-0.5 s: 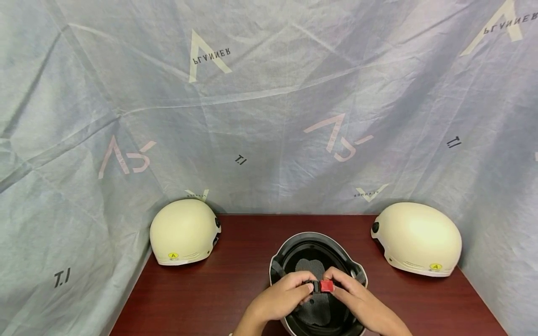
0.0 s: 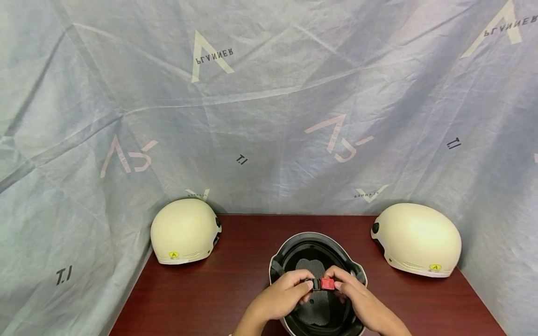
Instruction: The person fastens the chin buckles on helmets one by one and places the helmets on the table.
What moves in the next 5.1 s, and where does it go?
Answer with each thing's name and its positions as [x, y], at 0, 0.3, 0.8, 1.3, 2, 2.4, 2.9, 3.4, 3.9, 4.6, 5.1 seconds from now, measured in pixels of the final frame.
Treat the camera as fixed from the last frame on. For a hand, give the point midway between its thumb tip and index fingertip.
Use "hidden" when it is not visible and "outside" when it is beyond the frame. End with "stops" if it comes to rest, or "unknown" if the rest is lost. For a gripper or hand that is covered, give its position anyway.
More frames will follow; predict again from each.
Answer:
left hand: [316, 289] [315, 289] [317, 290] [315, 289] [318, 281] [319, 276] [316, 273] [316, 276] [318, 278] [307, 273] [308, 271]
right hand: [333, 285] [332, 285] [330, 285] [328, 285] [328, 284] [326, 283] [336, 276] [331, 277] [329, 280] [339, 275] [337, 272]

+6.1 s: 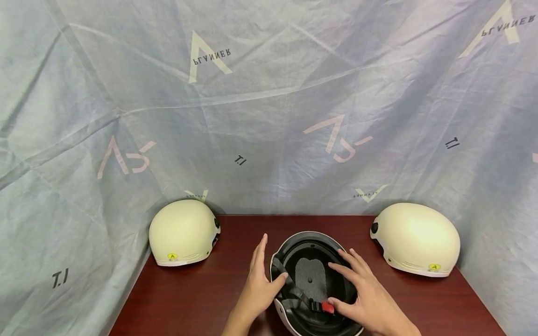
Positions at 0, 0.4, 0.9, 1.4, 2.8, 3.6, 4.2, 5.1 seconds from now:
white helmet with red buckle: [318, 286] [317, 285] [314, 282] [310, 283] [308, 283] [308, 281] [307, 279] [302, 279]
left hand: [280, 253] [284, 257] [279, 255] [281, 252] [296, 253] [315, 282] [319, 281] [319, 278]
right hand: [330, 281] [331, 279] [334, 270] [321, 281] [314, 305] [334, 295] [337, 292] [317, 292]

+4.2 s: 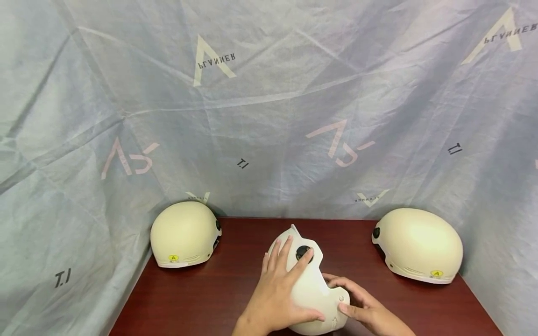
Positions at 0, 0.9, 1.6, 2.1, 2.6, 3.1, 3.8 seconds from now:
left hand: [320, 285] [320, 282] [302, 261] [296, 252] [289, 246] [283, 242] [285, 242]
right hand: [338, 296] [318, 296] [323, 294] [318, 296] [306, 302] stops

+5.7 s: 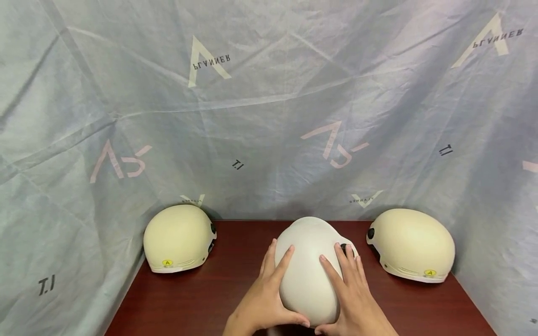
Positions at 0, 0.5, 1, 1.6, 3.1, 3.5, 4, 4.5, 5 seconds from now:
white helmet with red buckle: [313, 272] [313, 273] [312, 275] [312, 278] [309, 291] [310, 291] [308, 290] [313, 284] [320, 273]
left hand: [304, 285] [307, 284] [311, 283] [316, 289] [319, 291] [320, 293] [317, 305] [320, 293] [323, 279]
right hand: [321, 295] [317, 295] [316, 295] [324, 292] [324, 291] [324, 290] [317, 300] [318, 295] [328, 281]

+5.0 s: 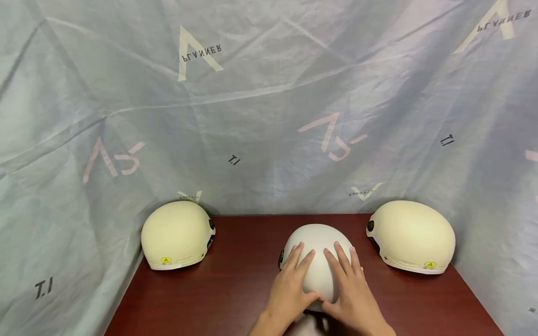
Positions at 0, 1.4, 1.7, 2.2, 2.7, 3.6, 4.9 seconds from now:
white helmet with red buckle: [319, 268] [331, 245] [334, 241] [336, 238] [338, 238] [343, 239] [346, 238]
left hand: [322, 274] [336, 247] [337, 244] [339, 241] unknown
right hand: [327, 276] [337, 254] [339, 250] [340, 245] [345, 246] [354, 247] [358, 251]

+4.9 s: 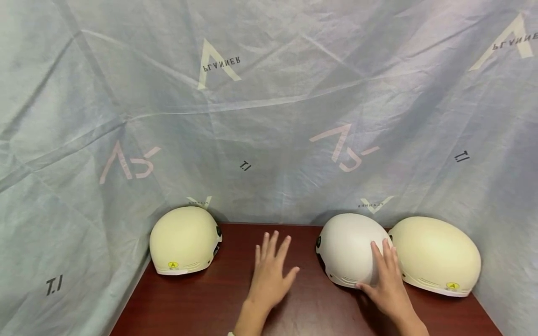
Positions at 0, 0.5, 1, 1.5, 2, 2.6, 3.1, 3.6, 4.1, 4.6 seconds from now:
cream helmet with yellow sticker: [185, 241] [185, 241] [185, 241] [185, 240] [187, 242] [197, 250] [210, 262] [225, 269] [231, 271] [240, 278]
left hand: [297, 251] [246, 237] [211, 226] [195, 217] [197, 219] [208, 226] [223, 236] [227, 243] [232, 244] [242, 251]
right hand: [368, 265] [359, 271] [352, 279] [346, 284] [341, 286] [333, 288] [327, 287] [311, 289] [282, 293] [265, 294]

